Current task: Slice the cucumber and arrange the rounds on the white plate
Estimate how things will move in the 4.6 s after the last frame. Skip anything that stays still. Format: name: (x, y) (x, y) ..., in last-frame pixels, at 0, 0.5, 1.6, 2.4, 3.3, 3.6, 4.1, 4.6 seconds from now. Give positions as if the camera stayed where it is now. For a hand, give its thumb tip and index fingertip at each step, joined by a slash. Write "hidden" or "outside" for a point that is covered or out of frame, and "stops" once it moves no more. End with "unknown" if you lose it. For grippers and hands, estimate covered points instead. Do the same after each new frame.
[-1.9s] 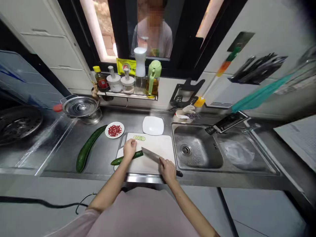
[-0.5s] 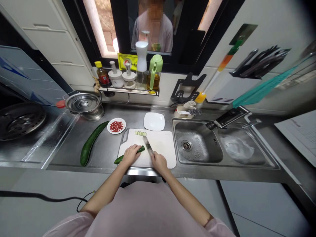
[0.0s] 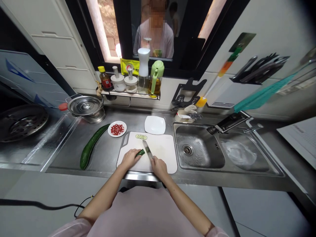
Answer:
kitchen knife with black handle: (149, 153) (148, 151) (145, 151) (145, 151) (145, 151) (145, 151) stops
right hand: (152, 159)/(153, 160) (151, 158)/(152, 159) (149, 158)/(150, 159) (149, 159)/(150, 159) (149, 158)/(149, 158) (149, 157)/(148, 158) (148, 156)/(148, 157) (147, 155)/(147, 156)

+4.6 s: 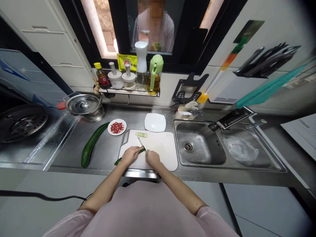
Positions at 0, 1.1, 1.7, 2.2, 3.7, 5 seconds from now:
kitchen knife with black handle: (143, 147) (150, 150) (154, 153) (154, 154) (156, 154) (146, 149)
thin cucumber round: hidden (148, 147) (148, 149) (146, 139) (147, 135) (147, 135)
left hand: (139, 151)/(144, 148) (134, 139)/(135, 136) (147, 148)/(147, 147) (145, 139)/(144, 138) (134, 129)/(134, 127) (140, 152)/(143, 148)
right hand: (148, 153)/(147, 154) (157, 154)/(155, 152) (158, 155)/(155, 150) (162, 157)/(159, 151) (164, 158)/(162, 152) (150, 155)/(150, 156)

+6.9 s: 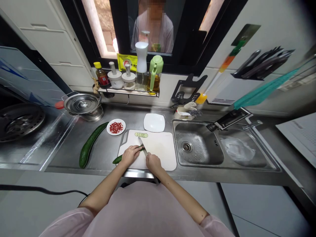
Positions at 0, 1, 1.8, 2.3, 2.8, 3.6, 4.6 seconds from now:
kitchen knife with black handle: (144, 149) (143, 149) (143, 148) (142, 146) (148, 145) (151, 151) (154, 149)
left hand: (139, 151)/(142, 148) (139, 151)/(142, 148) (139, 151)/(142, 148) (139, 151)/(143, 148) (131, 135)/(132, 133) (148, 145)/(147, 143) (150, 145)/(148, 142)
right hand: (148, 156)/(148, 156) (147, 156)/(147, 156) (147, 155)/(146, 154) (147, 154)/(146, 153) (157, 149)/(153, 145) (159, 154)/(155, 148) (161, 150)/(157, 145)

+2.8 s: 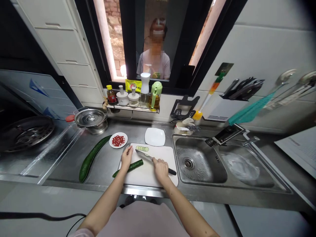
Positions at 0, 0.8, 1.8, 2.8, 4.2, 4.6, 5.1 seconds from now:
kitchen knife with black handle: (149, 158) (151, 165) (154, 162) (156, 164) (147, 162) stops
left hand: (132, 148)/(133, 145) (149, 159)/(148, 156) (150, 158)/(149, 156) (140, 143)/(141, 143) (140, 167)/(143, 162) stops
right hand: (158, 163)/(154, 159) (159, 168)/(155, 162) (162, 164)/(157, 159) (164, 168)/(161, 164) (151, 170)/(151, 169) stops

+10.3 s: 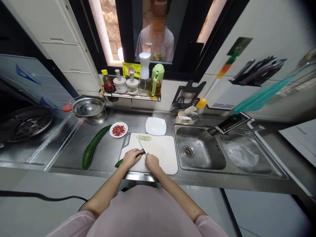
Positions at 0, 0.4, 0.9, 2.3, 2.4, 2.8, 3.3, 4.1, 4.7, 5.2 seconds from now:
kitchen knife with black handle: (144, 150) (146, 151) (150, 152) (158, 156) (159, 156) (159, 156) (160, 156) (162, 153) stops
short cut cucumber: (129, 158) (129, 158) (130, 159) (131, 159) (131, 159) (131, 159) (131, 159) (130, 159) (128, 154) (125, 139)
thin cucumber round: hidden hidden (148, 150) (151, 141) stops
left hand: (141, 155)/(143, 151) (141, 155)/(143, 151) (137, 147)/(138, 146) (152, 140)/(151, 140) (151, 140)/(151, 140) (149, 138)/(151, 137) (150, 138)/(150, 139) (141, 156)/(138, 148) (130, 156)/(132, 150) (128, 141)/(126, 136)
right hand: (148, 158)/(147, 157) (150, 158)/(150, 157) (158, 158)/(155, 155) (165, 160)/(162, 154) (166, 160)/(163, 154) (167, 162)/(164, 155) (168, 162)/(165, 155) (170, 160)/(168, 153) stops

